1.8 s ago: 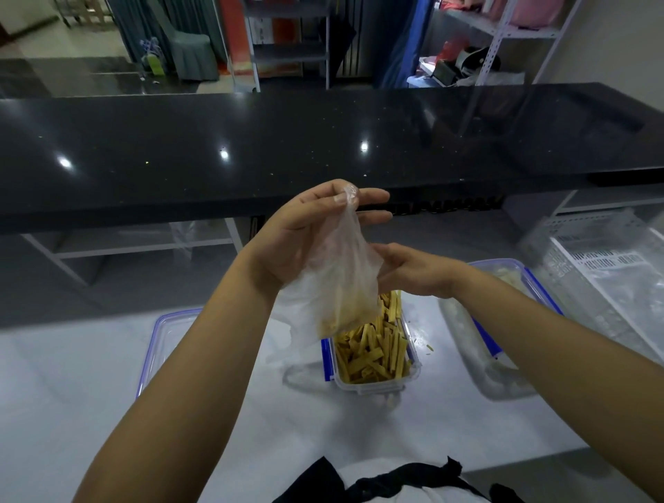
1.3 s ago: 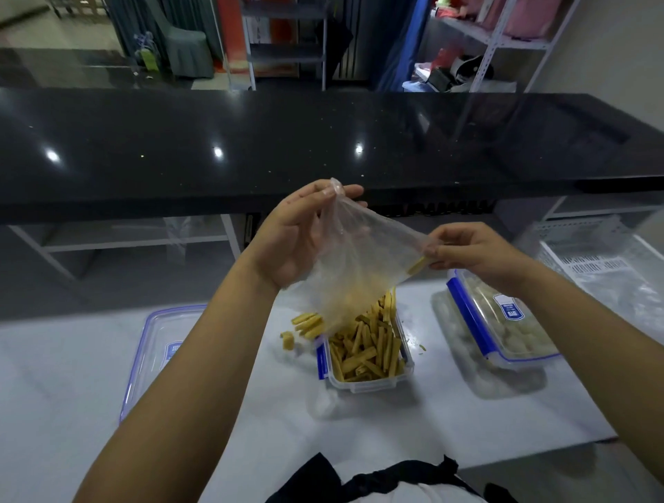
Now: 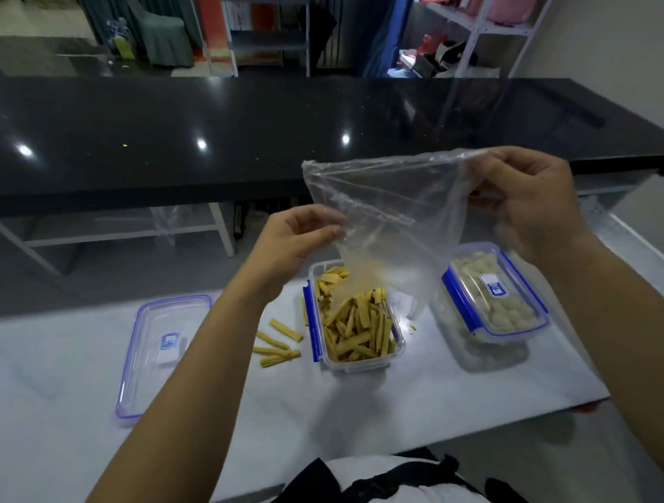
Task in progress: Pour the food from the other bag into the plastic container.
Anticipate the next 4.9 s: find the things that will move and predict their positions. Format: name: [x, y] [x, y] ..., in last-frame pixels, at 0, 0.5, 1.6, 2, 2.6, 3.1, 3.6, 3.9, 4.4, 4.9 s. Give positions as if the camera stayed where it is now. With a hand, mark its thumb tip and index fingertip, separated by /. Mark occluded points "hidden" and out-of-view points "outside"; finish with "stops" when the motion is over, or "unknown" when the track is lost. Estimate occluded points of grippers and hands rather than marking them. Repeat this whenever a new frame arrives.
clear plastic bag: [394, 223] [450, 321] [606, 286] [564, 287] [557, 271] [557, 271] hidden hidden hidden hidden
small bunch of yellow sticks: [276, 345] [276, 345] [276, 345] [276, 345] [276, 345] [276, 345] [276, 345] [276, 345] [276, 345] [290, 338]
left hand: [338, 233]/[343, 220] [438, 293]/[428, 267] [660, 273]/[643, 238] [624, 295]/[594, 273] outside/[621, 284] outside/[516, 473] [439, 495]/[377, 455] [342, 438]/[295, 395] [287, 366]/[240, 315] [287, 349]/[299, 324]
right hand: [476, 159]/[469, 162] [516, 346]/[545, 308] outside [635, 296]/[616, 274] outside/[659, 259] [628, 451]/[580, 399] [510, 438]/[477, 375] [393, 302]/[391, 261] [339, 297]/[334, 271] [334, 299]/[336, 266]

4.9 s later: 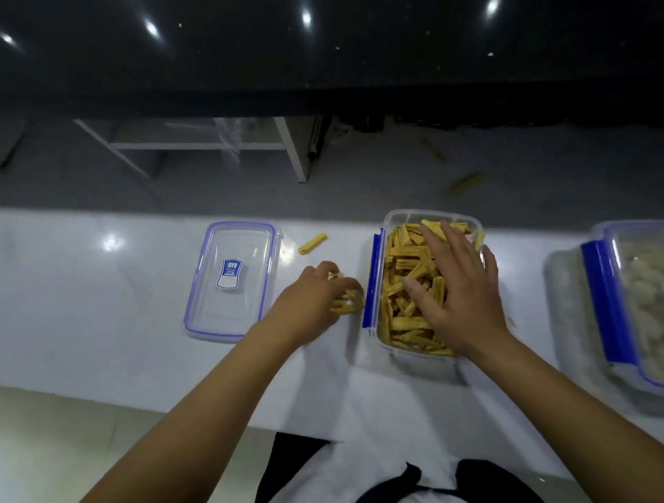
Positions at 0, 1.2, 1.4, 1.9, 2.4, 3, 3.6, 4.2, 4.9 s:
plastic container of yellow sticks: [425, 285] [425, 285] [425, 285] [425, 285] [409, 306] [365, 342] [425, 344] stops
yellow food stick: [312, 243] [312, 243] [312, 243] [312, 243] [312, 243] [312, 243] [312, 243] [312, 243] [347, 275]
yellow food stick: [466, 184] [466, 184] [466, 184] [466, 184] [466, 184] [461, 188] [437, 183] [485, 268] hidden
thin yellow food stick: [434, 149] [434, 149] [434, 149] [434, 149] [434, 149] [434, 149] [427, 155] [469, 243] hidden
left hand: [343, 309]/[362, 282] [357, 281]/[374, 250] [321, 259]/[321, 235] [394, 289]/[396, 255] [366, 276]/[374, 269] [309, 320]/[318, 310] [309, 339]/[313, 321] [380, 360]/[373, 318] [349, 280]/[345, 263]
right hand: [409, 274]/[423, 226] [458, 320]/[475, 264] [441, 322]/[459, 264] [485, 289]/[499, 250] [489, 287]/[479, 266] [466, 208]/[456, 177] [420, 171]/[427, 165] [475, 242]/[475, 241] [457, 333]/[455, 308]

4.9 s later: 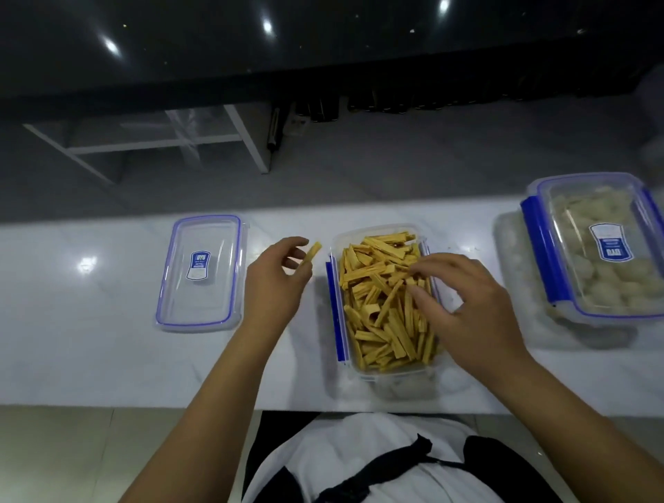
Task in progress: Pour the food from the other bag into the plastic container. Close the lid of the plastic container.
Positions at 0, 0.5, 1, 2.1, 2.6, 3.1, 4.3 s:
plastic container of yellow sticks: [385, 303] [384, 300] [366, 270] [366, 270] [366, 270] [368, 285] [366, 258]
clear lid with blue rim: [200, 270] [200, 270] [200, 270] [345, 311] [369, 267] [369, 280] [365, 247]
left hand: [312, 256]/[307, 241] [377, 321]/[345, 276] [265, 282]/[232, 247] [284, 325]/[289, 279] [334, 289]/[322, 248] [324, 287]/[328, 261] [315, 268]/[323, 244]
right hand: [410, 288]/[406, 266] [387, 361]/[427, 282] [339, 334]/[372, 254] [357, 311]/[370, 281] [397, 267]/[404, 236] [403, 285]/[405, 262] [410, 272]/[399, 247]

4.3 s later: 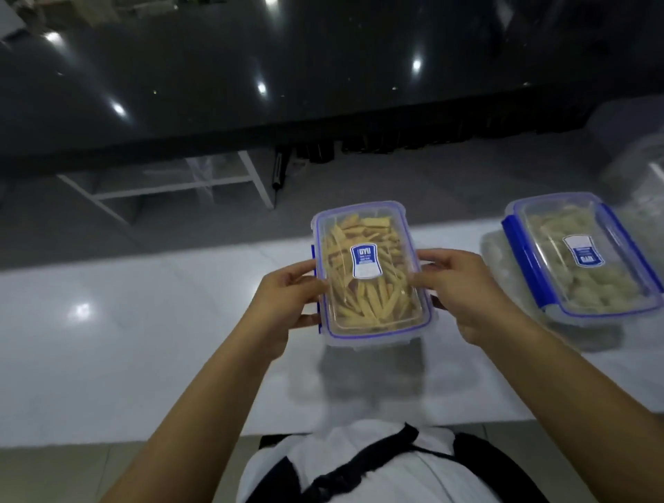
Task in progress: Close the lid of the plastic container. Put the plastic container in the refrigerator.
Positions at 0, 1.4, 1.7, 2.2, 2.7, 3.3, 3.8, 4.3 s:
plastic container of yellow sticks: [369, 275] [368, 300] [369, 298] [362, 302] [325, 352] outside outside hidden
clear lid with blue rim: [367, 267] [365, 290] [366, 289] [362, 292] [321, 344] outside outside hidden
left hand: [325, 284]/[331, 263] [334, 296]/[319, 272] [332, 298]/[319, 275] [337, 326]/[319, 288] [271, 377]/[280, 342] outside outside unknown
right hand: [410, 282]/[399, 261] [401, 293]/[406, 273] [402, 294]/[407, 273] [395, 308]/[406, 294] [332, 407]/[354, 378] outside unknown

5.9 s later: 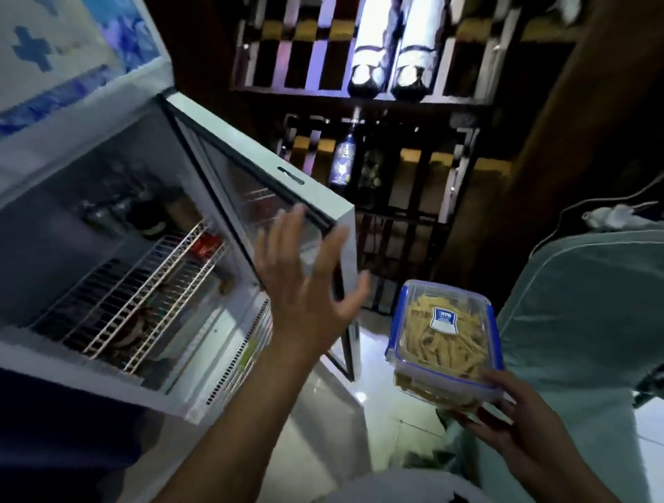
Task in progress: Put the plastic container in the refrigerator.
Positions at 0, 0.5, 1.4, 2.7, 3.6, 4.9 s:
plastic container of yellow sticks: [444, 342] [592, 284] [314, 259] [126, 223] [117, 224] hidden
clear lid with blue rim: [444, 325] [597, 267] [309, 247] [119, 219] [112, 220] hidden
glass refrigerator door: [272, 223] [301, 199] [322, 202] stops
left hand: [367, 258]/[338, 201] [424, 148]/[410, 109] [287, 305]/[267, 293] [152, 258]/[131, 251] [172, 272]/[133, 261] unknown
right hand: [480, 373]/[476, 370] [606, 323]/[595, 321] [356, 284]/[346, 270] [168, 250]/[154, 236] [174, 261]/[153, 245] outside

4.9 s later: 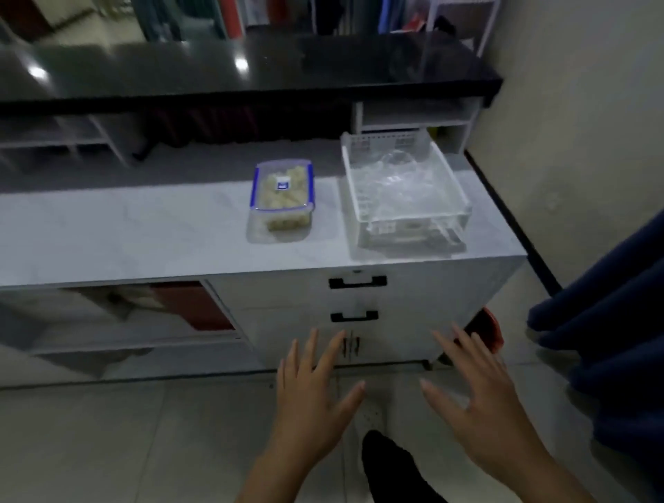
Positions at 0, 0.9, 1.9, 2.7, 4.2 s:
lidded container of white balls: [283, 192] [283, 192] [271, 212] [446, 454] outside
left hand: [364, 380]/[341, 329] [256, 200]/[241, 179] [228, 208]/[236, 203] [363, 396]/[409, 385] outside
right hand: [424, 382]/[428, 327] [282, 196]/[286, 179] [263, 221]/[272, 218] outside outside

